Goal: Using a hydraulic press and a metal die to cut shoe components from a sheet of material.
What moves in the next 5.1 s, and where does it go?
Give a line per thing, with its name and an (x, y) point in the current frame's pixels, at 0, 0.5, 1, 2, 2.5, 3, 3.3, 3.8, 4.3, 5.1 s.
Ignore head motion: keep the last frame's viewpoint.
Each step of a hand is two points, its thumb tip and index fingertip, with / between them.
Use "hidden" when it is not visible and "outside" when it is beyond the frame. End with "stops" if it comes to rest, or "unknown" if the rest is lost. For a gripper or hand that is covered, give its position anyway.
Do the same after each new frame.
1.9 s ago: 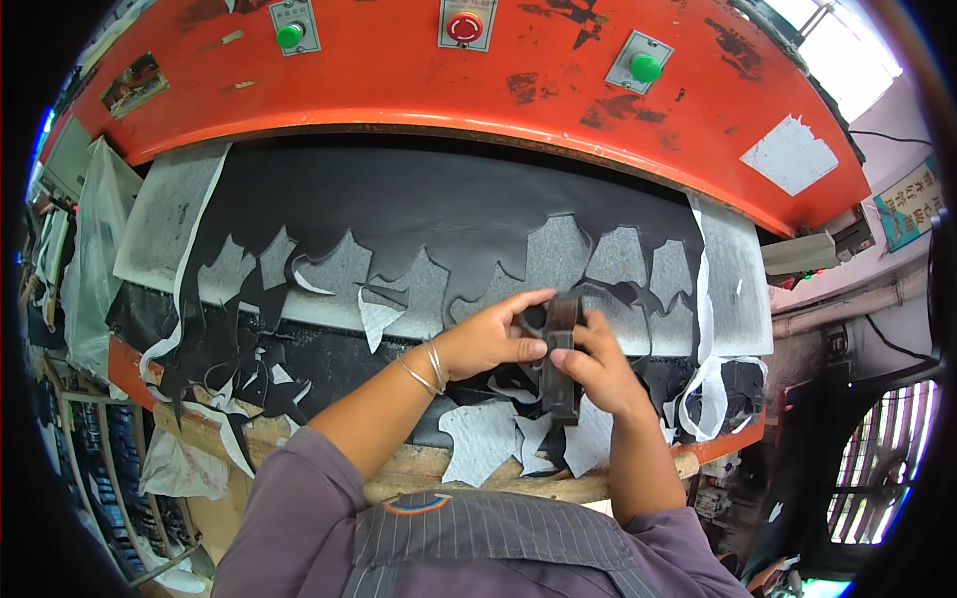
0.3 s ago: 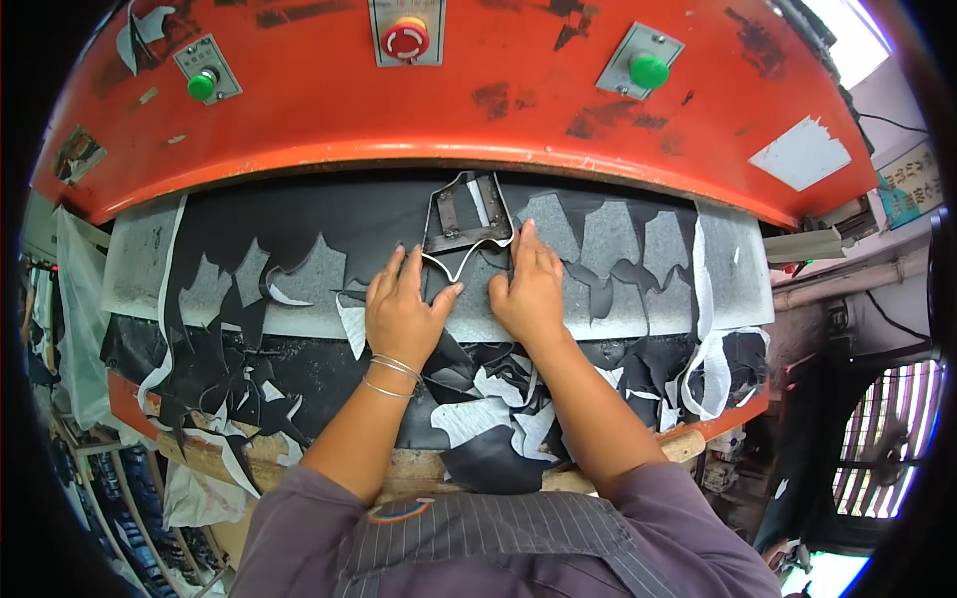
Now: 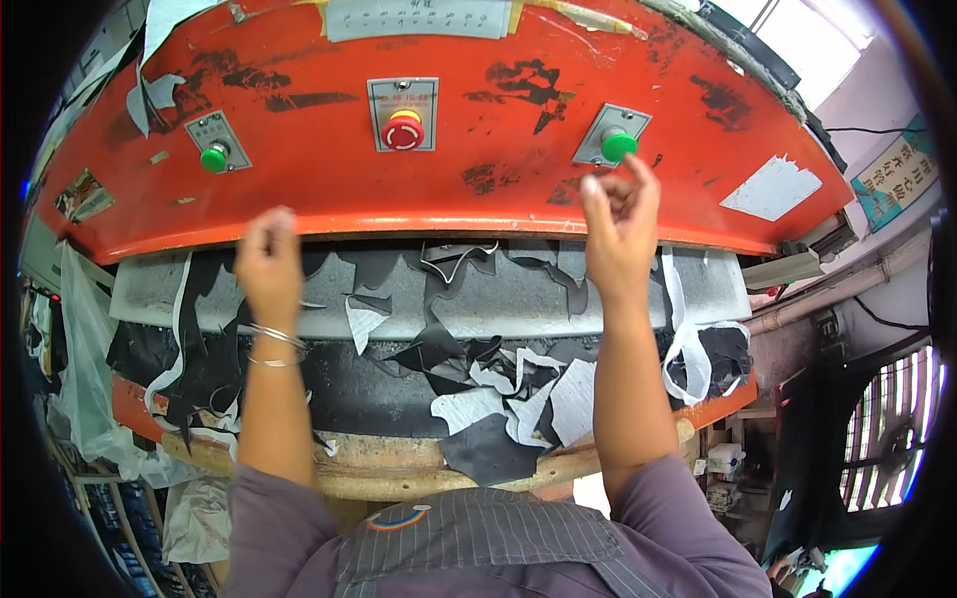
metal cutting die: (458, 257) hidden hidden (463, 349) (417, 231) (419, 229) (407, 243) hidden hidden (459, 339)
sliding press table with wooden handle: (434, 344) (437, 342) (460, 304) (399, 348) (399, 348) (399, 348) (399, 348) (399, 348) (392, 318) (371, 363)
grey cut shoe piece: hidden hidden hidden (482, 455) (460, 440) stops
left hand: (285, 216)/(283, 213) (392, 428)/(384, 426) (392, 435)/(387, 432) (465, 433)/(480, 413) (409, 294)/(374, 246) (409, 296)/(373, 251) (381, 277)/(333, 232) (312, 319)/(302, 330) (396, 455)/(393, 433) (422, 311)/(431, 281)
right hand: (587, 183)/(618, 160) (489, 453)/(507, 427) (466, 439)/(478, 420) (449, 365)/(453, 328) (435, 251)/(469, 223) (450, 289)/(476, 237) (462, 244)/(515, 199) (534, 267)/(573, 228) (432, 457)/(430, 436) (445, 344)/(445, 320)

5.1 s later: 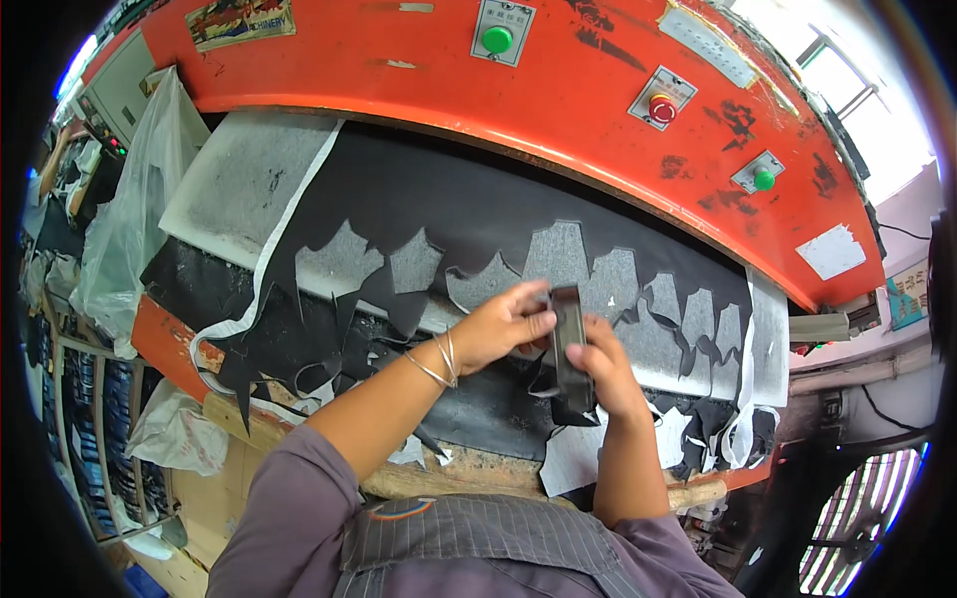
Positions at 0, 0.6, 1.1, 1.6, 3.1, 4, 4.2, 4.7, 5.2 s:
metal cutting die: (567, 351) (554, 296) (493, 206) (487, 215) hidden (514, 342) (501, 247) (454, 202) (441, 202)
sliding press table with wooden handle: (471, 359) (471, 359) (471, 359) (471, 359) (466, 322) (437, 339) stops
grey cut shoe piece: hidden (503, 444) (513, 422) stops
grey cut shoe piece: hidden hidden hidden hidden hidden hidden (457, 458) (446, 426) (446, 426)
left hand: (550, 317)/(551, 288) (474, 459)/(464, 444) (471, 276)/(441, 224) (467, 277)/(441, 221) (431, 440)/(424, 438) (497, 320)/(508, 297) (460, 446)/(464, 434) (441, 263)/(409, 206) (420, 260)/(392, 204)
right hand: (569, 355)/(557, 330) (530, 344)/(556, 301) (503, 230)/(538, 210) (513, 283)/(546, 237) (451, 465)/(462, 446) (523, 335)/(520, 319) (487, 242)/(512, 243) (473, 253)/(512, 225) (458, 261)/(500, 220)

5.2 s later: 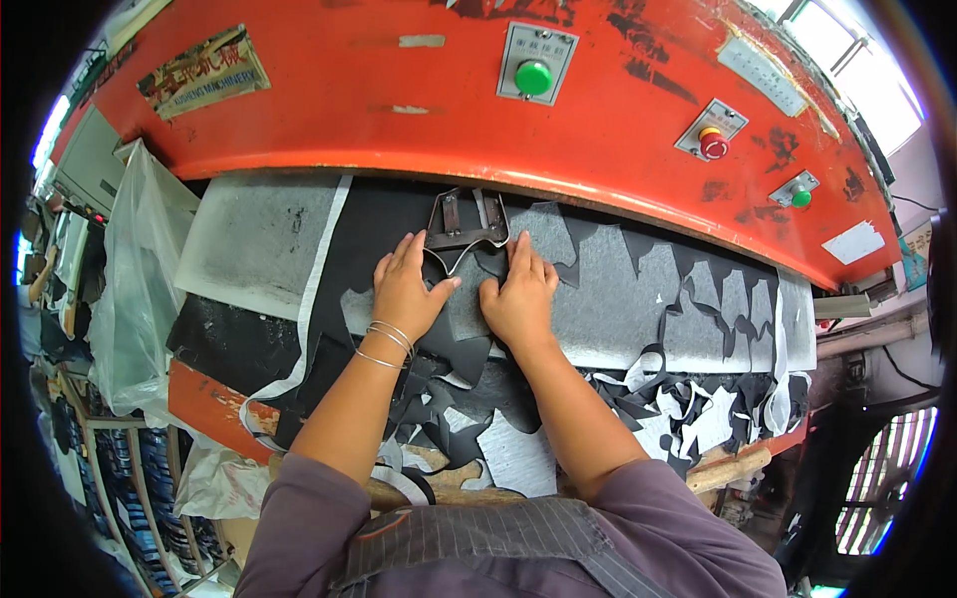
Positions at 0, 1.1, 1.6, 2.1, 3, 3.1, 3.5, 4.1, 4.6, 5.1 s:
metal cutting die: (467, 224) hidden (461, 239) (495, 286) (421, 211) (412, 213) (407, 228) (399, 235) (389, 235) hidden
sliding press table with wooden handle: (486, 359) (495, 348) (467, 349) (451, 356) stops
left hand: (453, 283)/(416, 231) (416, 442)/(402, 437) (434, 452)/(419, 444) (470, 262)/(479, 255) (413, 326)/(415, 297) (370, 270)/(365, 234) (370, 250)/(374, 211) (353, 257)/(362, 221) (341, 249)/(347, 213) (688, 247)/(669, 245)
right hand: (491, 279)/(526, 233) (464, 469)/(472, 445) (461, 385)/(488, 345) (493, 285)/(513, 274) (422, 236)/(463, 185) (437, 251)/(475, 195) (447, 253)/(454, 221) unknown

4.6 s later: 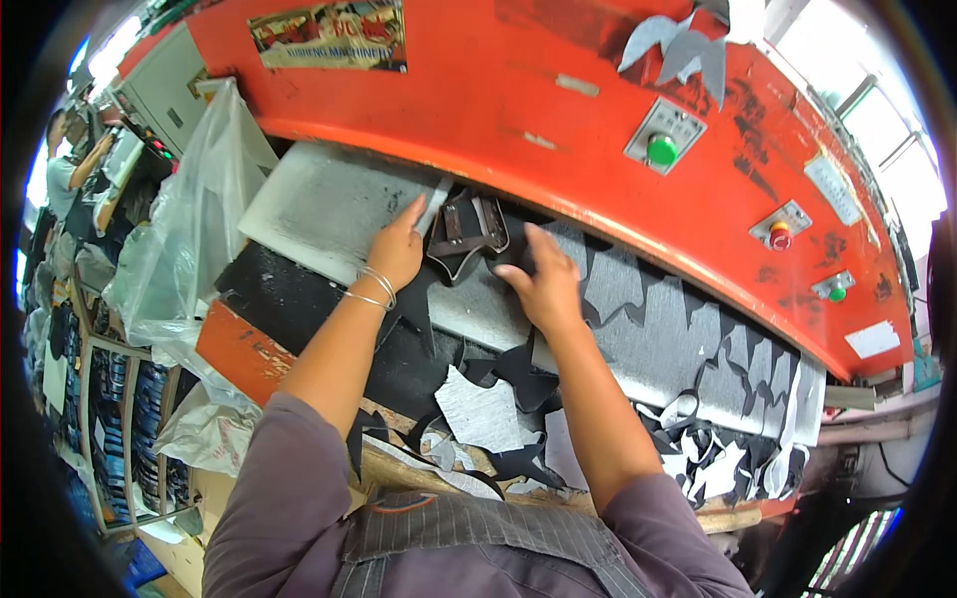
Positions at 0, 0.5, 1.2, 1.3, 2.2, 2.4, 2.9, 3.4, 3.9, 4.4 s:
metal cutting die: (467, 232) hidden hidden hidden (464, 295) (467, 339) (712, 413) (736, 426) (734, 431) (735, 445)
sliding press table with wooden handle: (508, 359) (508, 359) (492, 348) (492, 340) (595, 353) stops
grey cut shoe piece: (652, 478) (652, 478) (652, 478) (652, 478) (652, 478) (652, 478) (652, 478) (652, 478) (652, 478) (624, 443)
grey cut shoe piece: (613, 447) (613, 447) (613, 447) (613, 447) (613, 447) (613, 447) (613, 447) (613, 447) (613, 447) (600, 422)
grey cut shoe piece: (564, 447) (564, 447) (564, 447) (564, 447) (564, 447) (564, 447) (564, 447) (564, 447) (538, 401) hidden
grey cut shoe piece: hidden hidden hidden hidden hidden hidden (454, 338) (380, 313) hidden hidden
left hand: (414, 233)/(427, 201) (737, 301)/(721, 297) (444, 436)/(435, 433) (446, 433)/(437, 427) (447, 316)/(433, 242) (447, 338)/(455, 295) (422, 337)/(415, 322) (348, 305)/(337, 291) (537, 427)/(521, 368) (510, 395)/(538, 371)
right hand: (503, 269)/(531, 230) (869, 338)/(875, 356) (553, 372)/(583, 321) (405, 409)/(415, 351) (447, 303)/(463, 286) (443, 361)/(455, 339) (682, 417)/(704, 410) (671, 448)/(693, 409) (715, 434)/(716, 422) (586, 449)/(609, 409)

